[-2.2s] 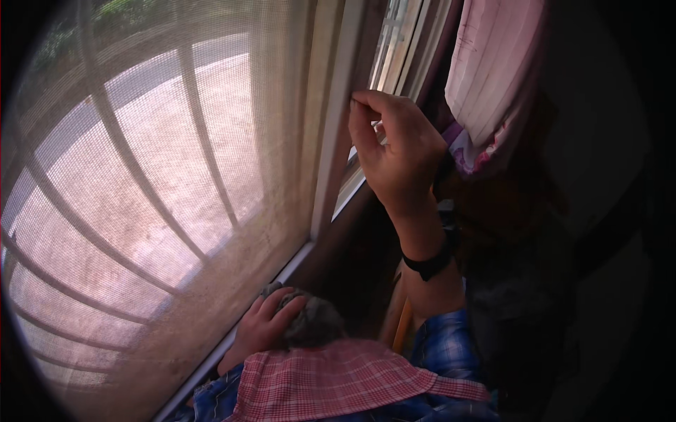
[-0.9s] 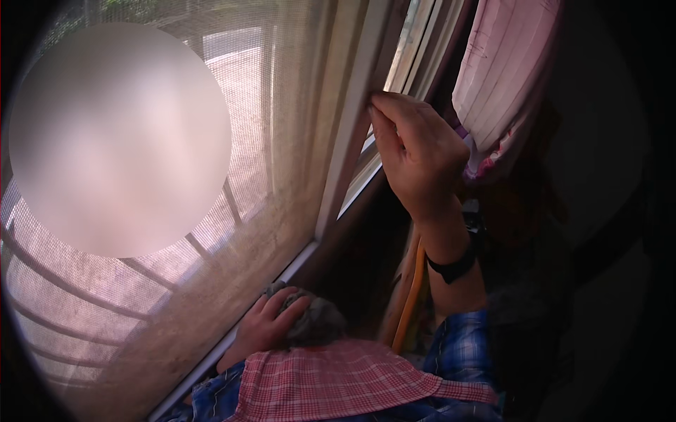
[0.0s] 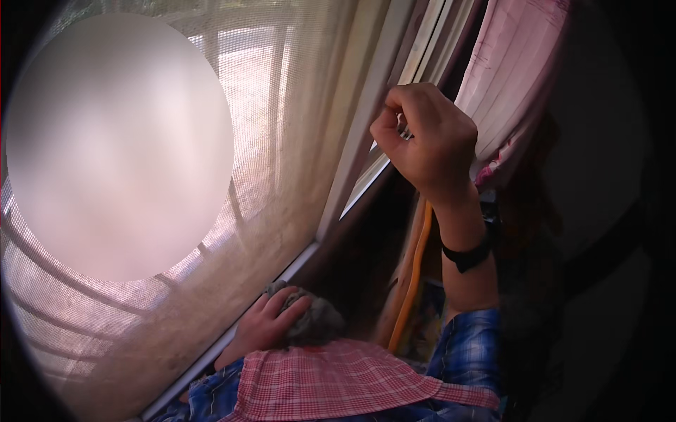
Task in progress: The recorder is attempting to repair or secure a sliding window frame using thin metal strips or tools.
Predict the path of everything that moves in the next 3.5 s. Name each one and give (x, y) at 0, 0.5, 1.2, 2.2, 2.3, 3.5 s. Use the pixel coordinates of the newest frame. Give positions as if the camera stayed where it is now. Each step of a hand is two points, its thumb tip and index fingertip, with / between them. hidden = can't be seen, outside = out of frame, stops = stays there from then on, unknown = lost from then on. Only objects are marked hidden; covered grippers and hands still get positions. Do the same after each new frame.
thin strip of protective film: hidden hidden (379, 97) (439, 34) (441, 33) (421, 21)
right hand: (396, 107)/(399, 108) (412, 116)/(420, 103) (389, 96)/(398, 92) (472, 27)/(483, 28) (473, 26)/(484, 26) (436, 115)/(449, 116)

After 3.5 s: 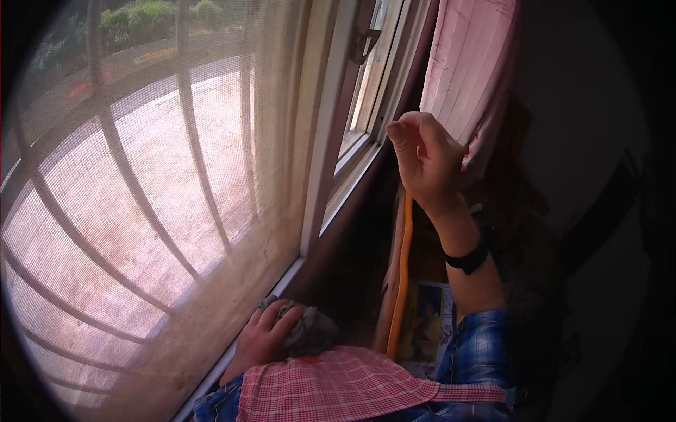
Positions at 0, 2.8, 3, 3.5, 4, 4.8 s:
gray cleaning rag: (304, 328) (309, 317) (265, 303) (261, 307) (289, 322) (282, 334)
thin strip of protective film: (368, 44) (488, 399) hidden hidden hidden hidden
left hand: (297, 338)/(300, 311) (302, 325)/(291, 285) (282, 318)/(268, 270) (257, 317)/(249, 274) (282, 331)/(272, 290) (274, 352)/(267, 313)
right hand: (389, 128)/(403, 126) (479, 402)/(485, 399) (435, 413)/(434, 419) outside (462, 385)/(462, 382) outside

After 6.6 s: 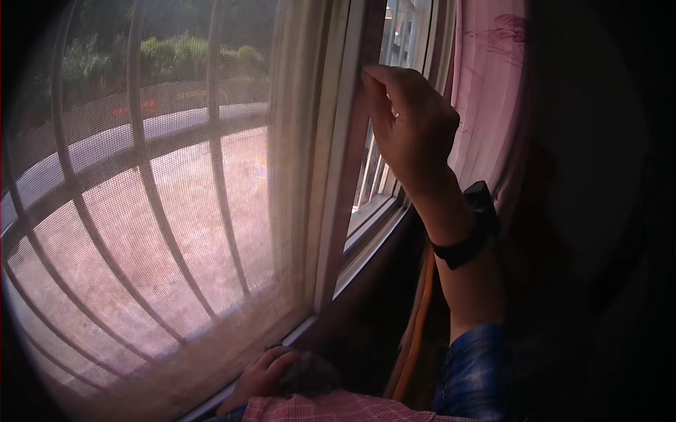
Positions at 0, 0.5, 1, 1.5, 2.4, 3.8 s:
right hand: (367, 82)/(370, 73) (365, 97)/(367, 84) (364, 93)/(368, 89) (382, 103)/(385, 91) (395, 78)/(401, 71) (395, 69)/(398, 60)

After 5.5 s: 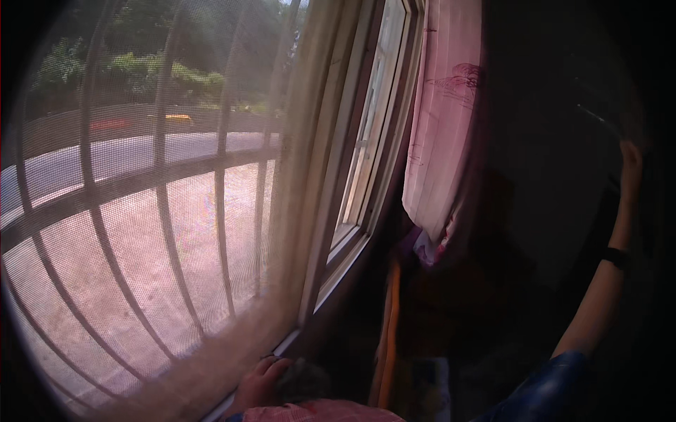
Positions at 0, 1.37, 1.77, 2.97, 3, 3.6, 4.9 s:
gray cleaning rag: (302, 380) (271, 358) (284, 366) (284, 370) (283, 370) (301, 358) (314, 346)
left hand: (294, 392)/(289, 365) (272, 357)/(270, 338) (283, 369)/(282, 339) (276, 377)/(275, 351) (276, 377)/(274, 351) (288, 363)/(298, 343) (303, 355)/(316, 336)
right hand: (626, 143)/(628, 142) outside outside (332, 296)/(330, 300) (329, 295)/(327, 298) (312, 307)/(305, 297) (310, 311)/(304, 304)

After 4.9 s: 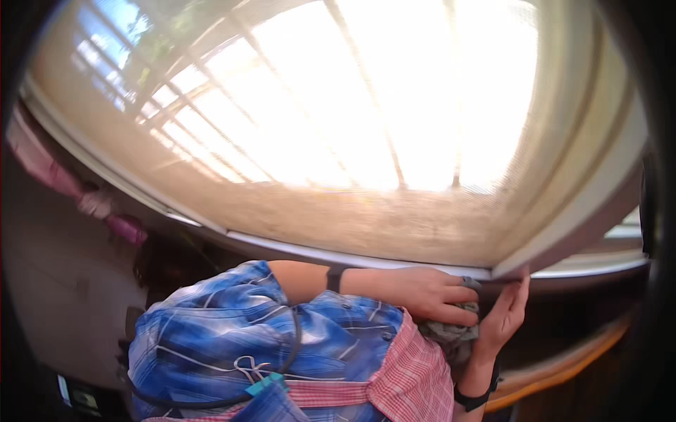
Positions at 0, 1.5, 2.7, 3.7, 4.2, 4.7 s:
gray cleaning rag: (456, 327) (507, 281) (480, 285) (528, 333) (539, 331) (537, 332)
sliding mesh window screen: (349, 116) (349, 116) (316, 207) (298, 199) stops
left hand: (439, 321)/(471, 321) (489, 292)/(509, 283) (479, 300)/(500, 284) (508, 332)/(546, 317) (523, 326)/(554, 317) (526, 314)/(546, 318)
right hand: (512, 284)/(520, 266) (523, 254)/(523, 243) (370, 261)/(374, 253) (590, 295)/(602, 270) (608, 279)/(609, 271) (630, 282)/(630, 279)

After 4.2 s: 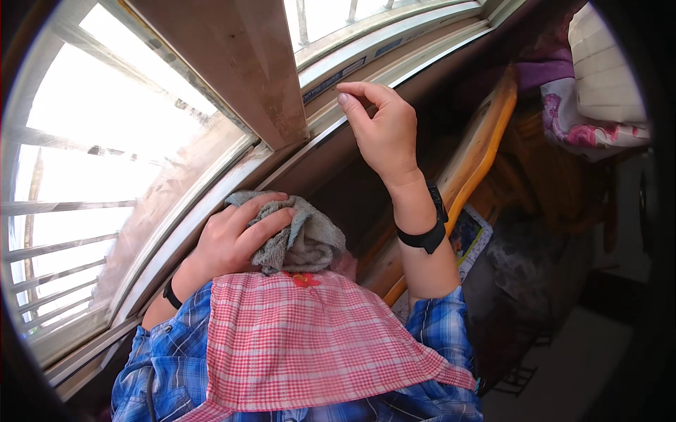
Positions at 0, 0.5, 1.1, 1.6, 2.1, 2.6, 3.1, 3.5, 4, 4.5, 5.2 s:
gray cleaning rag: (298, 234) (301, 233) (304, 230) (301, 228) (301, 229) (299, 225) (300, 224) stops
left hand: (281, 244)/(294, 212) (270, 234)/(292, 216) (267, 237)/(288, 215) (271, 255)/(282, 217) (265, 240)/(286, 215) (264, 237)/(285, 215) (265, 229)/(285, 212) stops
right hand: (349, 97)/(346, 88) (406, 61)/(404, 59) (449, 17)/(448, 21) (439, 22)/(436, 27) (433, 26)/(429, 28) (421, 33)/(421, 36) (419, 31)/(415, 34) stops

